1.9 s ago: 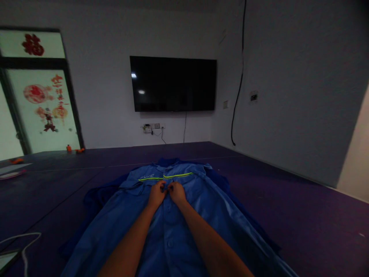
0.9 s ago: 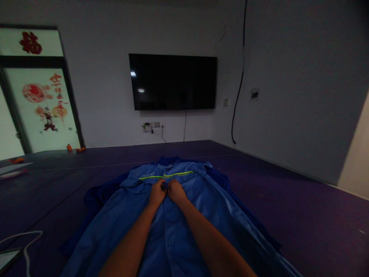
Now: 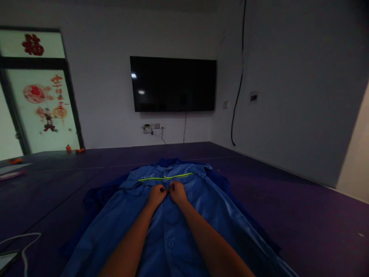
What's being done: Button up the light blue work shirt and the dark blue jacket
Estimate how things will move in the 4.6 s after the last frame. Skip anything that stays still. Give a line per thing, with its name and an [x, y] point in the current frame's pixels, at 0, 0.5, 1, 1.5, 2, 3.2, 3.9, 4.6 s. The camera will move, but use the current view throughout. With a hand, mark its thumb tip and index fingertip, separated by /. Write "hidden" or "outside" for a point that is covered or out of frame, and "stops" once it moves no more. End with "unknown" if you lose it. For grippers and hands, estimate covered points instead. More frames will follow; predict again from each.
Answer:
left hand: [168, 190]/[166, 195] [169, 194]/[164, 203] [168, 208]/[164, 214] [166, 212]/[166, 217] [166, 208]/[167, 213] [166, 209]/[167, 214] [166, 210]/[168, 214] [170, 215]/[169, 215]
right hand: [173, 188]/[170, 187] [173, 195]/[168, 191] [174, 210]/[169, 208] [172, 211]/[170, 212] [170, 209]/[170, 210] [171, 210]/[170, 211] [172, 209]/[170, 210] [173, 208]/[170, 210]

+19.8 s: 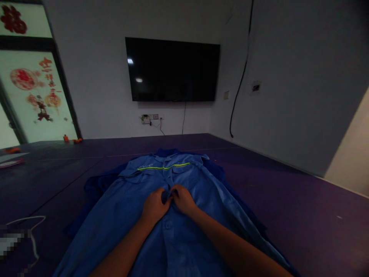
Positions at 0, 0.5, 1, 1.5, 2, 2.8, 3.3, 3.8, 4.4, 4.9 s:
left hand: [171, 198]/[166, 195] [171, 215]/[163, 226] [170, 224]/[163, 236] [169, 227]/[164, 235] [169, 225]/[163, 234] [170, 226]/[166, 231] [174, 240]/[166, 238] [172, 234]/[165, 241] stops
right hand: [174, 195]/[169, 194] [175, 204]/[172, 202] [171, 235]/[175, 236] [170, 233]/[173, 234] [170, 232]/[173, 234] [171, 231]/[175, 236] [173, 230]/[174, 237] [174, 221]/[177, 239] [178, 231]/[165, 219] [176, 229]/[167, 227]

